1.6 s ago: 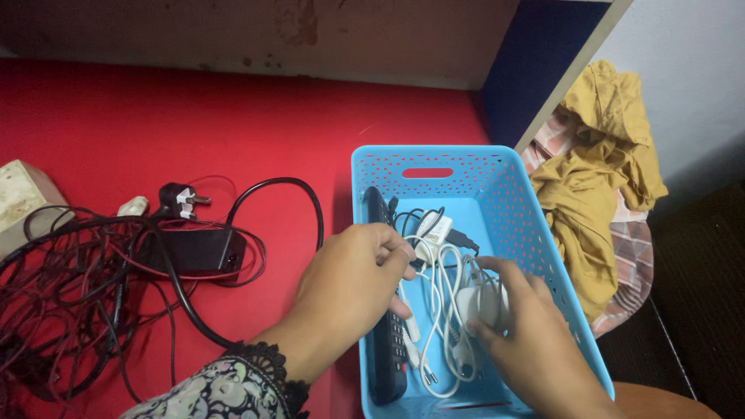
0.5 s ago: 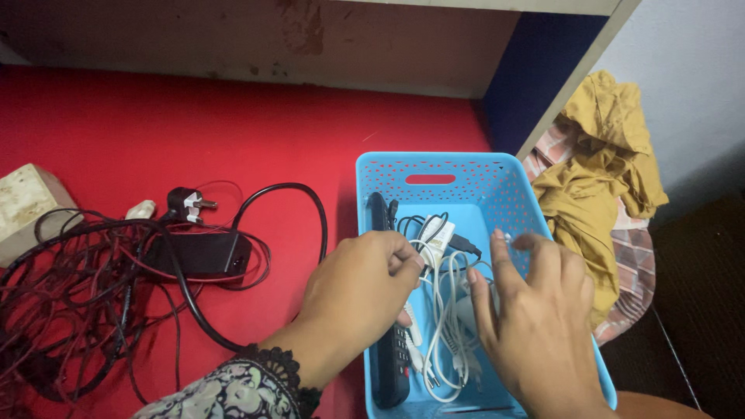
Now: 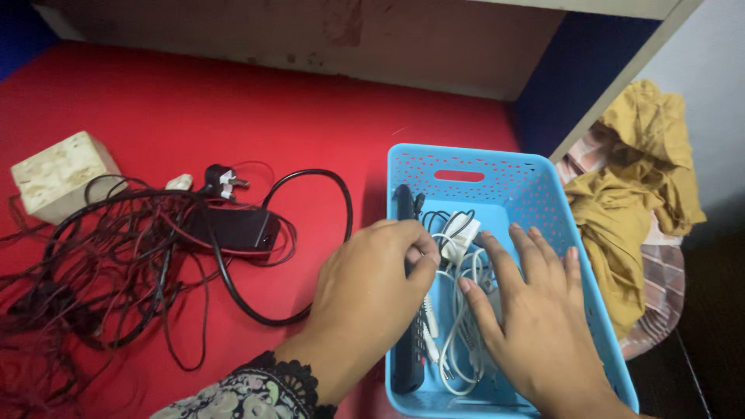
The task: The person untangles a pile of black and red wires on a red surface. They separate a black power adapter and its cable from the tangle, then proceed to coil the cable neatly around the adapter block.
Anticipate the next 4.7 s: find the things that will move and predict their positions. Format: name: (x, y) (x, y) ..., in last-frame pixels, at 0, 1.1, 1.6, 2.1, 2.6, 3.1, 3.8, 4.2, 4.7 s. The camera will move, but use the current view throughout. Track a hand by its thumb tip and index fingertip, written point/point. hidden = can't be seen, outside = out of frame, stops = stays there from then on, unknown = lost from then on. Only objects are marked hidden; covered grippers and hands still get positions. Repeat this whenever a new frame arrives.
black power adapter with cable: (233, 229) (233, 229) (233, 229) (233, 229) (196, 240) (212, 250) (221, 258) (236, 230) (118, 178)
tangle of black and red wires: (105, 279) (105, 279) (44, 267) (19, 275) outside outside (8, 279) outside outside
left hand: (429, 260)/(423, 259) (92, 238)/(99, 241) (34, 244)/(59, 215) (23, 248)/(58, 226) (17, 237)/(41, 231) (47, 233)/(78, 211) (104, 264)/(140, 230) (99, 224)/(99, 228) (65, 214)/(79, 208)
right hand: (466, 286)/(490, 232) (128, 258)/(163, 217) (78, 272)/(117, 213) (99, 282)/(119, 242) (154, 248)/(155, 225) (190, 258)/(183, 225) (180, 277)/(187, 220) (153, 228)/(226, 195) outside/(7, 95)

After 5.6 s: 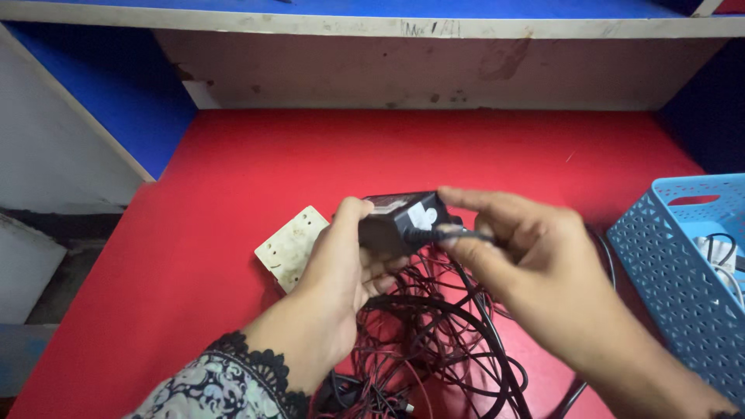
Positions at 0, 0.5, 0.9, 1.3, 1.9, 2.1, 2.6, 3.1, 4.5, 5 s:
black power adapter with cable: (402, 223) (428, 221) (435, 239) (414, 246) (393, 220) (403, 239) (420, 261) (412, 222) (435, 273) (421, 280)
left hand: (367, 202)/(388, 225) (438, 233)/(420, 173) (437, 171)/(441, 192) (395, 161)/(420, 183) (331, 133)/(354, 152) (382, 166)/(379, 171) (434, 183)/(433, 214) (390, 172)/(406, 190) (450, 271)/(453, 257) (423, 217)/(429, 230)
right hand: (450, 245)/(443, 200) (472, 205)/(455, 198) (488, 174)/(474, 181) (481, 245)/(455, 270) (455, 249)/(442, 271) (444, 237)/(440, 262) (426, 214)/(427, 234) (438, 259)/(425, 269) (400, 210)/(404, 222) (431, 206)/(413, 216)

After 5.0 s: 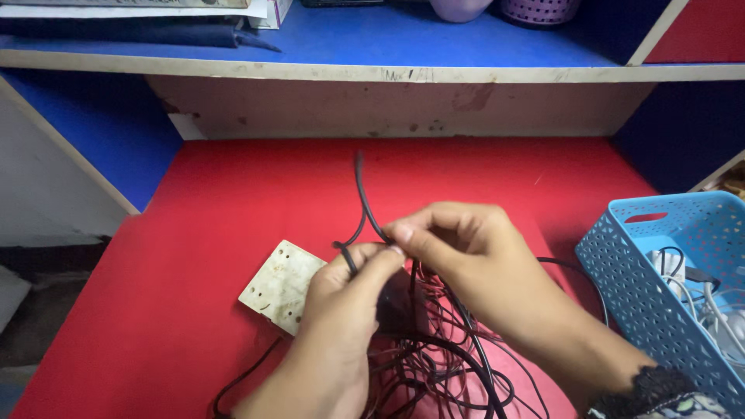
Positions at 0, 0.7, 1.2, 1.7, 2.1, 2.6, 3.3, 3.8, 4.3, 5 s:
black power adapter with cable: (397, 300) (402, 289) (387, 292) (372, 257) (377, 300) (385, 307) (370, 260) (374, 272) (375, 283) (348, 255)
left hand: (397, 243)/(404, 255) (440, 268)/(444, 271) (412, 241)/(414, 262) (372, 178)/(379, 196) (395, 225)/(404, 249) (408, 263)/(424, 271) (362, 181)/(380, 199) (374, 163)/(390, 180) (383, 187)/(343, 213) (372, 120)/(364, 142)
right hand: (402, 233)/(387, 243) (420, 207)/(419, 203) (403, 204)/(394, 198) (397, 291)/(390, 279) (413, 254)/(399, 249) (402, 229)/(397, 229) (383, 277)/(384, 273) (392, 262)/(394, 259) (398, 228)/(401, 225) (385, 289)/(392, 292)

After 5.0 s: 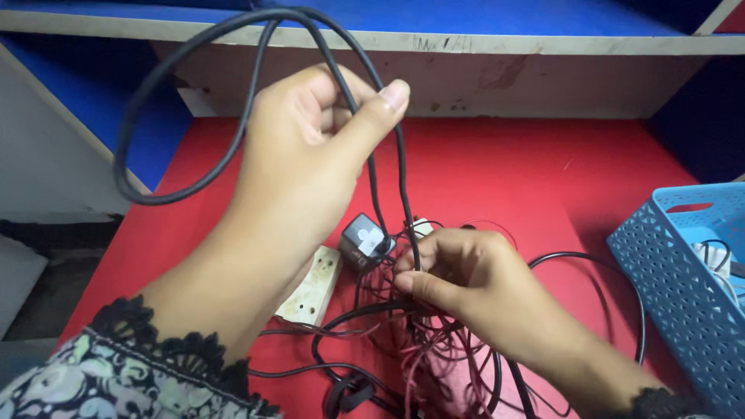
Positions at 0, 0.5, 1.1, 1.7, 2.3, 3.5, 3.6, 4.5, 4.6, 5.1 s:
black power adapter with cable: (365, 242) (393, 255) (385, 254) (386, 262) (419, 275) (400, 261) (410, 260) (392, 261) (392, 261) (409, 260)
tangle of black and red wires: (442, 349) (442, 349) (442, 349) (442, 349) (453, 331) (454, 342) stops
left hand: (400, 93)/(389, 117) (429, 163)/(430, 167) (428, 135)/(411, 155) (431, 141)/(421, 153) (421, 240)/(427, 244) (384, 168)/(382, 214) (408, 203)/(377, 212) (346, 174)/(348, 197) (354, 191)/(350, 181) (414, 236)/(395, 229)
right hand: (403, 279)/(410, 282) (428, 217)/(415, 227) (418, 249)/(407, 250) (423, 249)/(422, 279) (417, 189)/(430, 215) (440, 228)/(428, 245) (437, 228)/(425, 240) (441, 255)/(432, 261) (439, 250)/(435, 252) (452, 266)/(453, 241)

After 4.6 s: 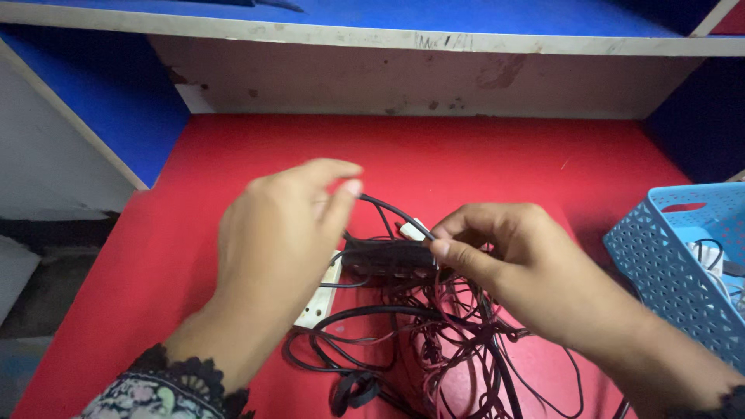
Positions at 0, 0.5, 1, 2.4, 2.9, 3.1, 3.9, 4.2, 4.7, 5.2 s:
black power adapter with cable: (389, 258) (406, 258) (405, 262) (392, 258) (385, 258) (387, 258) (422, 267) (396, 262) (394, 262) (379, 258)
left hand: (352, 188)/(347, 178) (411, 233)/(392, 227) (409, 220)/(389, 240) (406, 185)/(370, 215) (409, 186)/(377, 218) (412, 194)/(384, 221) (431, 232)/(428, 220) (429, 235)/(420, 246) (421, 253)/(407, 261) (434, 271)/(401, 259)
right hand: (436, 248)/(432, 250) (449, 264)/(450, 240) (443, 247)/(461, 233) (452, 255)/(435, 240) (453, 213)/(449, 215) (454, 222)/(459, 215) (460, 240)/(440, 230) (443, 253)/(434, 242) (434, 274)/(427, 259) (479, 201)/(460, 180)

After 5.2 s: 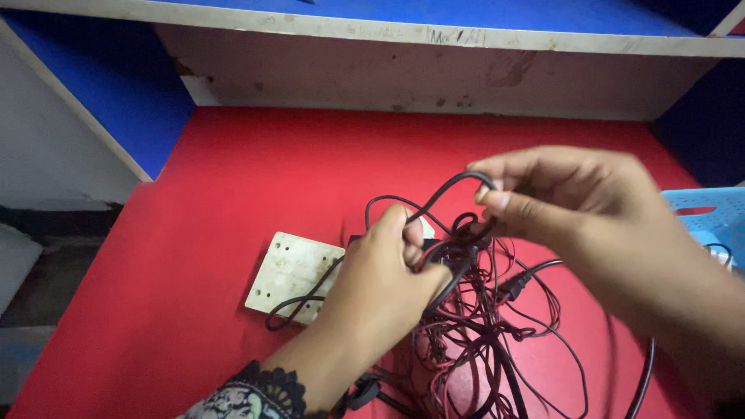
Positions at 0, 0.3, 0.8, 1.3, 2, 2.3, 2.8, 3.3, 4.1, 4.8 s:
black power adapter with cable: (390, 254) (387, 249) (427, 256) (409, 259) (395, 260) (393, 255) (388, 258) (403, 262) (390, 258) (399, 253)
tangle of black and red wires: (471, 332) (469, 332) (453, 342) (448, 342) (439, 343) (438, 344) (438, 344) (445, 341) (429, 339) (450, 330)
left hand: (443, 268)/(410, 255) (455, 269)/(453, 251) (417, 211)/(423, 245) (432, 184)/(421, 217) (365, 128)/(379, 171) (294, 88)/(320, 132) (289, 75)/(316, 117) (428, 262)/(426, 269) (322, 84)/(352, 115) (448, 259)/(439, 252)
right hand: (496, 199)/(476, 177) (469, 205)/(464, 194) (440, 239)/(426, 231) (443, 250)/(444, 237) (457, 224)/(448, 248) (439, 238)/(440, 215) (399, 231)/(397, 254) (417, 188)/(408, 210) (405, 231)/(399, 222) (428, 168)/(424, 170)

